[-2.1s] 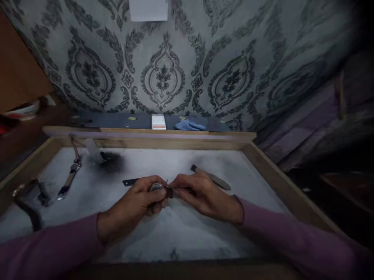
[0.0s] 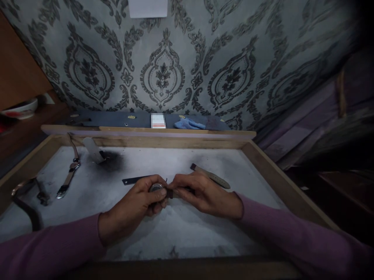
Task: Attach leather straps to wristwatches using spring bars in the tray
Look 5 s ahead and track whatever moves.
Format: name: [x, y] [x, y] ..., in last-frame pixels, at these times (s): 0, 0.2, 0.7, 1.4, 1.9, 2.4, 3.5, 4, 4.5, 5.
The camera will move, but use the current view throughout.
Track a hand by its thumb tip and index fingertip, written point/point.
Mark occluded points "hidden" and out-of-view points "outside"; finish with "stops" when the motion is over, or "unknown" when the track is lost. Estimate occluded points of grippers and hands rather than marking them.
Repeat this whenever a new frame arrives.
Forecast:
round metal wristwatch with one strap half: [156, 188] [156, 189] [156, 190] [156, 190] [157, 190] [157, 190] [156, 187] [159, 174] [187, 188] [187, 188]
thin metal spring bar tool: hidden hidden hidden [176, 189] [175, 188] [175, 187] [183, 177] [184, 169] [203, 171] [229, 175]
left hand: [172, 190]/[167, 190] [173, 190]/[166, 191] [172, 191]/[168, 192] [173, 192]/[167, 193] [174, 192]/[168, 192] [172, 191]/[168, 192] [171, 190]/[168, 190] [167, 179]/[162, 178] [160, 167]/[155, 161] [147, 164]/[146, 158]
right hand: [174, 191]/[171, 195] [175, 190]/[173, 192] [175, 192]/[174, 197] [174, 192]/[166, 192] [174, 191]/[170, 196] [175, 190]/[174, 192] [175, 180]/[174, 180] [179, 172]/[184, 174] [206, 180]/[211, 181] [228, 164]/[225, 172]

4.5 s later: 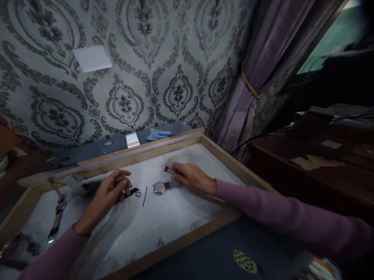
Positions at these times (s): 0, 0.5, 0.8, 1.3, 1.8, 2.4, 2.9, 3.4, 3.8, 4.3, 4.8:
brown leather strap half: [172, 170] [172, 170] [172, 170] [172, 170] [172, 175] [149, 176] [121, 194] [125, 198] stops
flat black strip: [127, 194] [127, 194] [127, 194] [131, 191] [115, 186] [109, 191] stops
thin metal spring bar tool: [170, 171] [187, 167] [184, 170] [182, 173] [182, 180] hidden hidden hidden hidden hidden [162, 175]
left hand: [133, 180]/[131, 176] [124, 180]/[123, 176] [129, 184]/[130, 184] [130, 195]/[136, 192] [113, 188]/[118, 188] [144, 176]/[153, 185] [135, 171]/[137, 176] [141, 177]/[145, 187] [145, 180]/[145, 191] [145, 182]/[145, 193] [141, 180]/[146, 187]
right hand: [175, 177]/[177, 177] [183, 160]/[184, 166] [182, 174]/[186, 176] [176, 176]/[181, 179] [178, 180]/[181, 180] [153, 179]/[160, 183] [142, 184]/[151, 189] [143, 179]/[149, 184] [142, 182]/[149, 187] [142, 183]/[149, 189] [155, 183]/[160, 184]

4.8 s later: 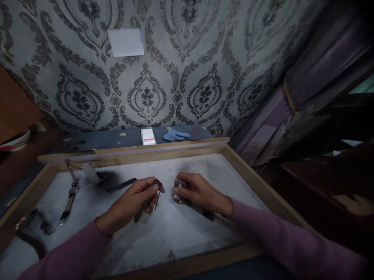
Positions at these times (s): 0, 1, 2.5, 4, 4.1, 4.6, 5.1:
round metal wristwatch with one strap half: [178, 197] [168, 193] [169, 202] [168, 205] stops
left hand: [161, 184]/[163, 192] [155, 194]/[151, 199] [160, 200]/[155, 208] [159, 204]/[157, 213] stops
right hand: [172, 189]/[177, 191] [178, 199]/[177, 195] [169, 205]/[174, 205] [167, 204]/[174, 208] stops

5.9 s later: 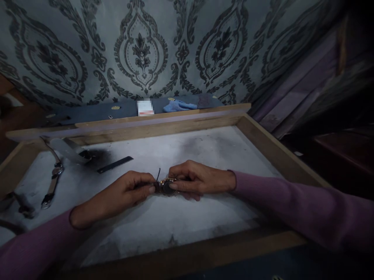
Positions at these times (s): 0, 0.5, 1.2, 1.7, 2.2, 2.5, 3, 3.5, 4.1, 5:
round metal wristwatch with one strap half: [168, 187] [167, 186] [168, 187] [166, 188] [164, 190] [165, 190] [164, 191] [164, 191] [165, 190] [164, 195]
left hand: [159, 188]/[157, 198] [158, 189]/[155, 199] [158, 189]/[157, 199] [157, 188]/[160, 198] [157, 189]/[157, 201] [158, 190]/[157, 202] [158, 192]/[159, 201] [159, 193]/[161, 202] [158, 193]/[161, 200] [158, 197]/[160, 203]
right hand: [168, 187]/[175, 191] [167, 187]/[175, 191] [167, 184]/[174, 192] [164, 185]/[174, 193] [162, 186]/[172, 194] [163, 187]/[172, 195] [165, 187]/[173, 196] [165, 188]/[173, 197] [166, 189]/[173, 197] [161, 191]/[171, 200]

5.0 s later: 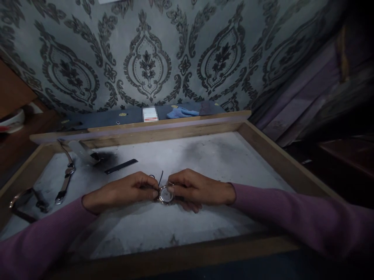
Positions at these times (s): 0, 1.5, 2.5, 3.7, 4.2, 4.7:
left hand: [160, 197]/[162, 203] [160, 200]/[160, 204] [160, 196]/[160, 201] [159, 190]/[159, 198] [158, 189]/[158, 195] [158, 184]/[159, 192]
right hand: [163, 191]/[172, 200] [164, 192]/[175, 201] [165, 191]/[175, 200] [166, 189]/[172, 198] [168, 189]/[174, 196] [169, 189]/[170, 192]

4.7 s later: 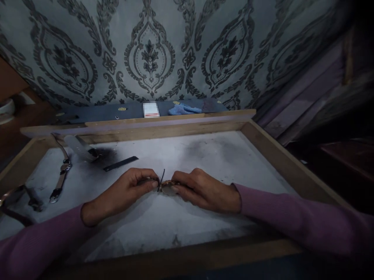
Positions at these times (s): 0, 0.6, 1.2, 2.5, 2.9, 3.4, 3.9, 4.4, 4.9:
left hand: [160, 183]/[161, 192] [158, 184]/[159, 193] [157, 184]/[160, 192] [156, 177]/[155, 177] [156, 178]/[154, 178] [156, 179]/[154, 180] [155, 180]/[155, 181] [156, 181]/[155, 183] [156, 182]/[157, 185]
right hand: [172, 188]/[173, 192] [172, 188]/[173, 192] [172, 187]/[172, 189] [171, 183]/[180, 194] [170, 184]/[172, 191] [168, 185]/[171, 190] stops

